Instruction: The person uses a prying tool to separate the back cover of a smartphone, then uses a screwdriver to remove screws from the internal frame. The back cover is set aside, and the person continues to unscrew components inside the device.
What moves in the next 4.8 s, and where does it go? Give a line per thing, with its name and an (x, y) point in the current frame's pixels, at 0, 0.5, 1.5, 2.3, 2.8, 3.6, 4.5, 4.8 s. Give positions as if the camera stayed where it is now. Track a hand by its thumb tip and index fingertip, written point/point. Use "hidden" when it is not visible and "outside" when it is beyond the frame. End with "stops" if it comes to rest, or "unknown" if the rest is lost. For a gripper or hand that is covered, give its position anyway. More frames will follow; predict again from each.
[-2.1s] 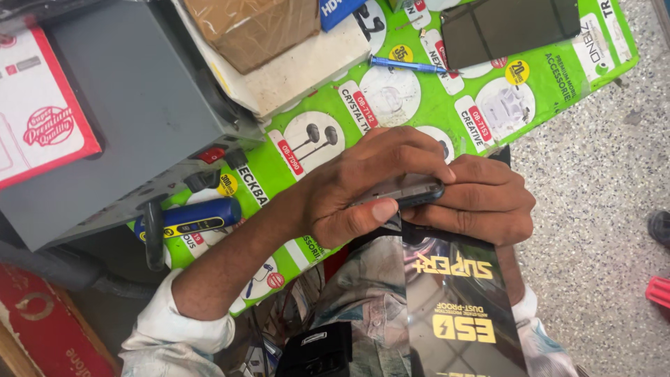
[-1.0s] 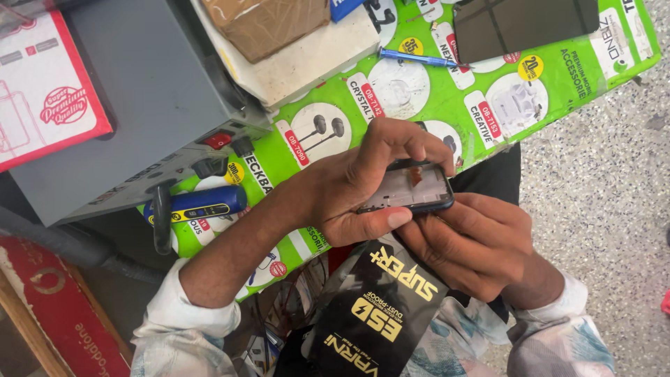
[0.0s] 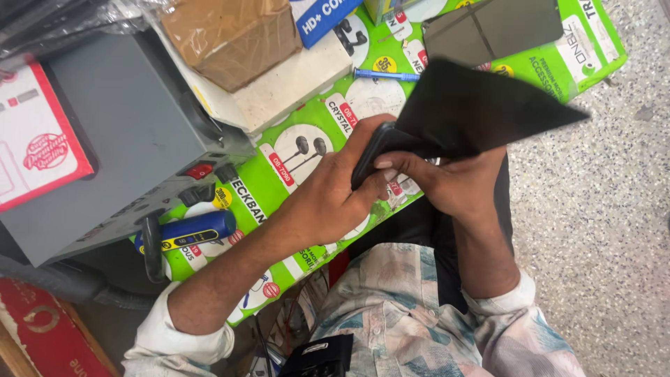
dark smartphone body: (383, 147) (384, 155) (378, 162) (356, 162) (344, 167) (369, 176) (375, 189) (381, 192)
phone back cover with grey inside: hidden hidden (360, 207) (341, 249) (343, 254) (335, 235) (329, 252) (336, 257)
black card with gold lettering: (482, 107) (470, 222) (463, 293) (405, 330) (407, 339) (411, 274) (382, 324) (395, 321)
left hand: (388, 176)/(393, 118) (387, 184)/(388, 130) (360, 164)/(404, 146) (332, 174)/(383, 142) (358, 178)/(372, 138) (356, 199)/(389, 168) (350, 211)/(396, 166) (352, 216)/(396, 172)
right hand: (385, 158)/(411, 123) (389, 153)/(410, 150) (374, 211)/(380, 193) (362, 278)/(351, 259) (371, 289)/(360, 273) (356, 231)/(346, 214) (356, 258)/(344, 247) (365, 257)/(351, 249)

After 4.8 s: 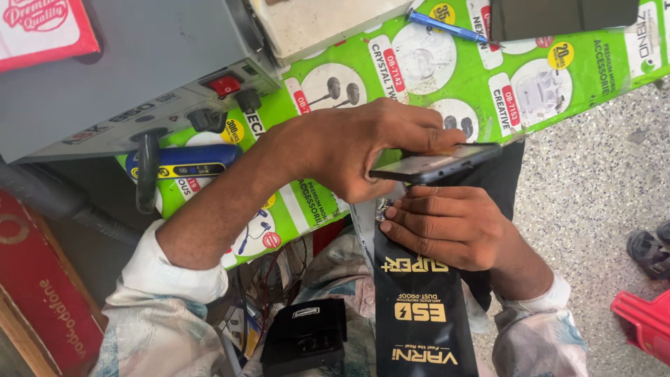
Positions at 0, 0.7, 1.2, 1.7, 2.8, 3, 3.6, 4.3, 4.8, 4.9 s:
dark smartphone body: (434, 164) (432, 155) (447, 142) (437, 131) (444, 109) (420, 86) (356, 60) (425, 63) (459, 95) (473, 116)
phone back cover with grey inside: (366, 226) (383, 224) (477, 220) (481, 255) (432, 205) (437, 146) (409, 87) (458, 192) (433, 222) (430, 237)
black card with gold lettering: (422, 306) (458, 287) (443, 229) (448, 264) (519, 248) (597, 112) (507, 52) stops
left hand: (390, 185)/(462, 146) (392, 182)/(457, 146) (379, 174)/(428, 144) (380, 172)/(436, 136) (384, 166)/(420, 143) (397, 152)/(429, 138) (394, 123)/(424, 124) (417, 124)/(433, 108) (437, 144)/(459, 119) (432, 162)/(460, 134)
right hand: (398, 232)/(386, 221) (417, 226)/(408, 213) (401, 193)/(397, 177) (407, 197)/(405, 189) (462, 216)/(449, 191) (542, 125)/(553, 104) (532, 83)/(576, 43) (405, 180)/(435, 156) (399, 167)/(401, 148) (397, 174)/(401, 158)

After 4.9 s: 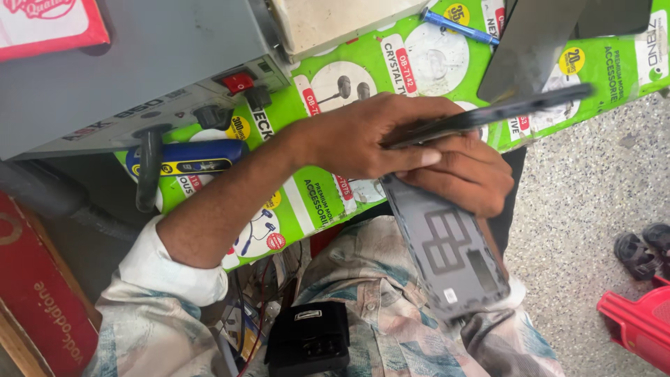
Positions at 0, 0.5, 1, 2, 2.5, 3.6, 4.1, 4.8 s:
dark smartphone body: (482, 117) (433, 84) (401, 74) (405, 121) (411, 118) (445, 131) stops
phone back cover with grey inside: (445, 241) (423, 263) (552, 295) (563, 29) (600, 26) stops
blue precision screwdriver: (463, 28) (463, 28) (463, 28) (463, 28) (484, 29) (492, 70) (457, 75) (436, 87)
left hand: (441, 164)/(468, 136) (401, 166)/(451, 143) (381, 155)/(436, 133) (379, 154)/(380, 92) (355, 177)/(402, 80) (407, 177)/(417, 89) (408, 174)/(415, 87) (432, 98)/(447, 76)
right hand: (401, 174)/(407, 158) (400, 210)/(399, 208) (526, 257)/(521, 246) (590, 75)/(596, 30) (479, 43)/(496, 19) (474, 94)/(599, 62) (465, 96)/(567, 70) (458, 107)/(510, 85)

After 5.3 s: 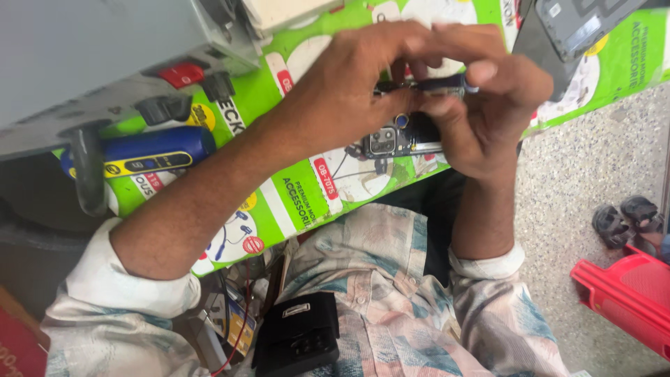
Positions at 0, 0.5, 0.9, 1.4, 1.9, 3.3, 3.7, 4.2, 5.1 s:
blue precision screwdriver: (434, 84) (460, 94) (453, 81) (436, 70) (457, 59) (461, 67) (480, 59) (465, 66) (476, 74)
left hand: (426, 103)/(430, 70) (420, 106)/(435, 84) (421, 95)/(426, 70) (401, 111)/(429, 39) (397, 113)/(422, 53) (396, 111)/(400, 78) (386, 62)/(377, 53) (384, 51)/(379, 42) outside
right hand: (433, 94)/(480, 73) (442, 100)/(498, 85) (442, 87)/(489, 77) (440, 86)/(488, 52) (444, 75)/(493, 36) (435, 76)/(516, 56) (450, 72)/(528, 43) (440, 81)/(508, 44) (441, 89)/(509, 58)

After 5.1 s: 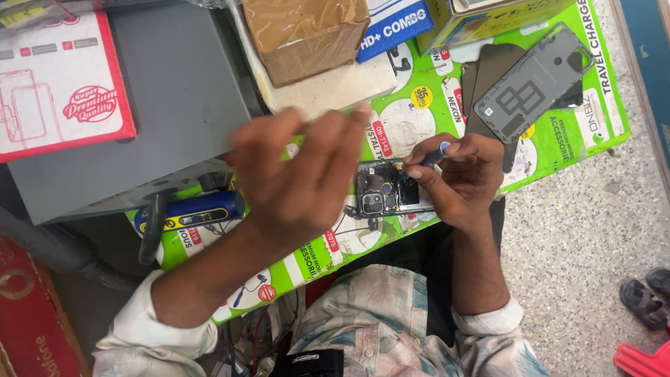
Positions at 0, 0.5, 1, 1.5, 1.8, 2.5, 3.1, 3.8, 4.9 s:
blue precision screwdriver: (429, 159) (427, 157) (427, 157) (427, 157) (427, 156) (424, 157) (431, 170) (416, 180) (408, 189)
left hand: (336, 126)/(340, 101) (287, 134)/(237, 76) (277, 132)/(245, 85) (282, 139)/(237, 87) (285, 145)/(242, 88) (286, 149)/(250, 99) (373, 208)/(375, 173) (370, 189)/(377, 170) (399, 203)/(404, 182)
right hand: (411, 170)/(451, 148) (410, 167)/(452, 144) (409, 167)/(451, 145) (409, 170)/(450, 145) (409, 167)/(450, 144) (410, 166)/(451, 143) (415, 178)/(459, 159) (405, 186)/(442, 170) (402, 196)/(429, 178)

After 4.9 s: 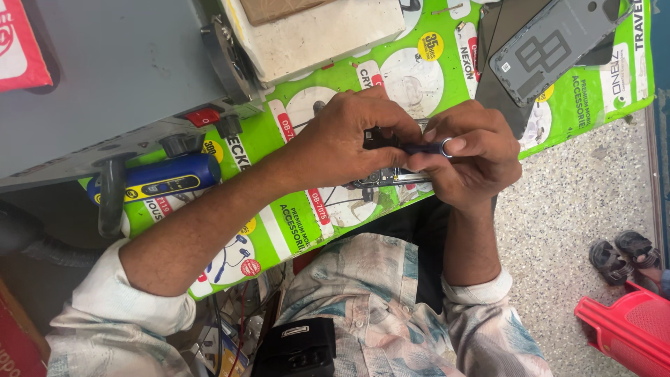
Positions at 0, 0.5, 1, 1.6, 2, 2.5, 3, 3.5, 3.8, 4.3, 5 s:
blue precision screwdriver: (425, 149) (425, 141) (426, 137) (431, 149) (436, 142) (442, 131) (449, 128) (453, 126) (474, 124) (449, 128) (422, 137)
left hand: (408, 164)/(417, 139) (405, 160)/(416, 135) (404, 162)/(412, 137) (411, 168)/(407, 135) (397, 167)/(393, 136) (387, 178)/(387, 136) stops
right hand: (416, 157)/(455, 137) (424, 147)/(456, 123) (423, 148)/(456, 126) (414, 158)/(461, 132) (424, 149)/(473, 127) (446, 134)/(483, 117) (449, 132)/(489, 114) (455, 130)/(497, 113) (478, 124)/(527, 104) (448, 128)/(486, 113) (422, 152)/(447, 127)

